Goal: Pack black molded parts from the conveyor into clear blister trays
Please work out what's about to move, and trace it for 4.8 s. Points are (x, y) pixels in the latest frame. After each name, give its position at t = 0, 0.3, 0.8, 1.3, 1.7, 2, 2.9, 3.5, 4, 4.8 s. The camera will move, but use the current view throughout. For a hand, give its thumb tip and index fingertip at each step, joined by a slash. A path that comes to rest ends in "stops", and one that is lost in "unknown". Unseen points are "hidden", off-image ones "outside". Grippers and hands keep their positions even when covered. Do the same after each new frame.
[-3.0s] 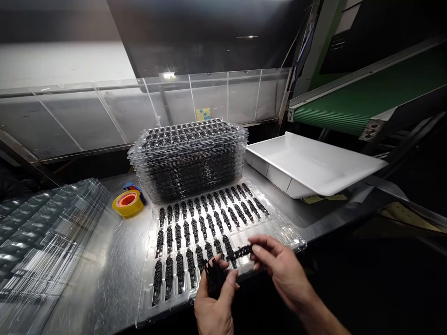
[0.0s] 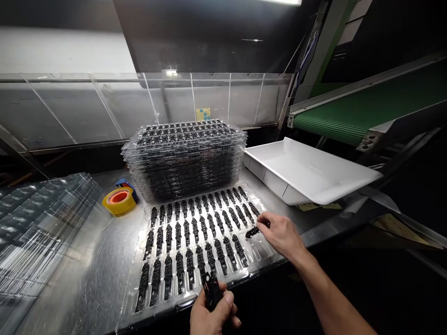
bunch of black molded parts: hidden (217, 291) (209, 292) (229, 285) (231, 254) (226, 239) (223, 260) (243, 226) (233, 225) (314, 160)
black molded part: (256, 230) (250, 247) (254, 244) stops
black molded part: hidden hidden hidden hidden hidden (253, 243) (256, 234) (266, 227) (261, 237) hidden
right hand: (257, 222)/(256, 225) (256, 245)/(257, 250) (252, 247)/(251, 246) (254, 304)/(248, 301) (257, 266)/(256, 261) (266, 248)/(266, 244) (252, 220)/(252, 223) (272, 218)/(270, 220) (264, 223)/(262, 221) (267, 218)/(264, 222)

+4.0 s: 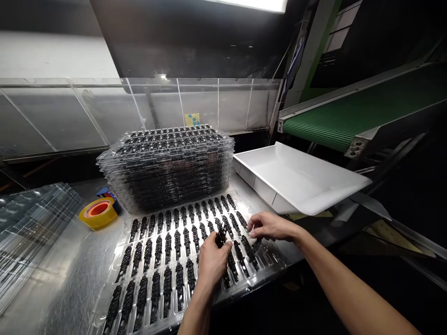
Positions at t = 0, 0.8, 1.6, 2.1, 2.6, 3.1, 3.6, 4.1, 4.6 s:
bunch of black molded parts: (221, 237) (303, 168) (294, 200) stops
left hand: (232, 240)/(228, 239) (302, 165)/(305, 164) (241, 238)/(240, 242) (242, 242)/(244, 244) (229, 242)/(237, 245) (239, 249)/(237, 251) (237, 243)/(234, 249) (245, 246)/(244, 250) (237, 244)/(240, 249)
right hand: (251, 236)/(250, 233) (255, 231)/(253, 234) (261, 246)/(256, 243) (259, 245)/(253, 239) (262, 245)/(257, 246) (260, 249)/(255, 246) (259, 250)/(254, 247) (264, 254)/(259, 250) (271, 268)/(266, 257)

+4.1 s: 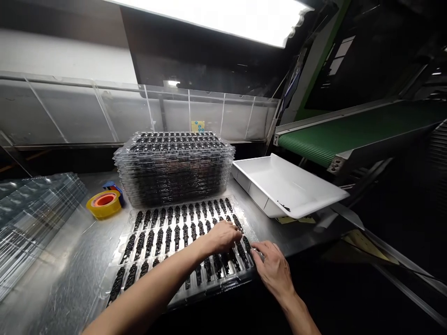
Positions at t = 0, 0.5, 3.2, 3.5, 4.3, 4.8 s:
clear blister tray: (185, 248) (185, 248) (173, 155) (182, 144) (177, 148) (178, 146)
right hand: (254, 249)/(250, 246) (260, 261)/(256, 253) (258, 146)/(254, 153) (235, 142)/(234, 147) (203, 147)/(199, 140) (206, 150)/(197, 144)

